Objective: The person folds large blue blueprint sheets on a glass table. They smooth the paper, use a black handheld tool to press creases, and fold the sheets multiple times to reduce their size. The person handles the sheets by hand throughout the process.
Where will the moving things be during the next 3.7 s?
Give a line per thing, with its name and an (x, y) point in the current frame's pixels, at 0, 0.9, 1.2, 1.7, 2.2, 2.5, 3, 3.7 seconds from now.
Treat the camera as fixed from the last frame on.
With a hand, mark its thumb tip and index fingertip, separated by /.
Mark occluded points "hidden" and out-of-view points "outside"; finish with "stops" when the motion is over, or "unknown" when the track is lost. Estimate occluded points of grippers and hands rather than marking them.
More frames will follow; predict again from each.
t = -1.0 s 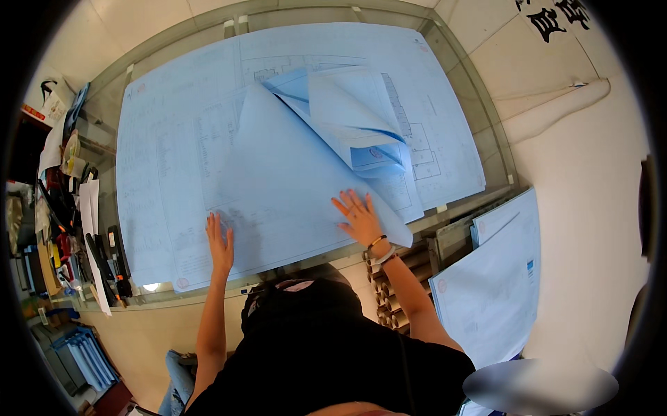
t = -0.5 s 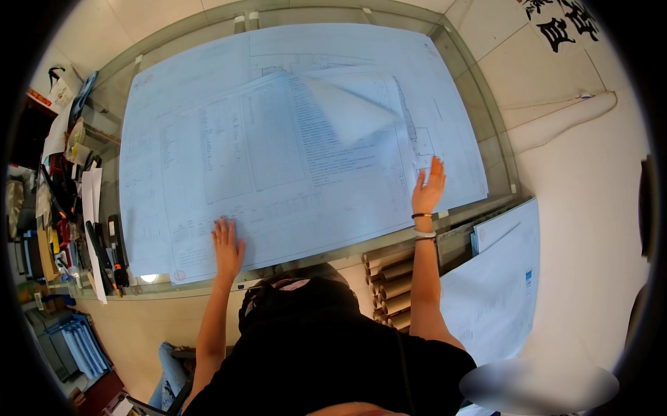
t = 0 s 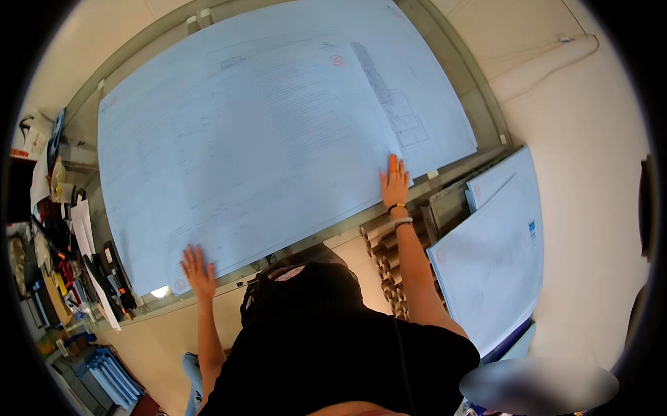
left hand: (209, 262)/(197, 246) (158, 256)/(160, 261) (153, 259)/(155, 263) (185, 214)/(165, 208) (206, 187)/(185, 177) (204, 186)/(184, 175) (179, 213)/(164, 206) (152, 225)/(152, 224)
right hand: (381, 173)/(391, 157) (411, 177)/(416, 170) (413, 182)/(416, 173) (350, 152)/(357, 133) (309, 108)/(315, 89) (340, 107)/(350, 91) (386, 192)/(405, 182) (393, 181)/(405, 183)

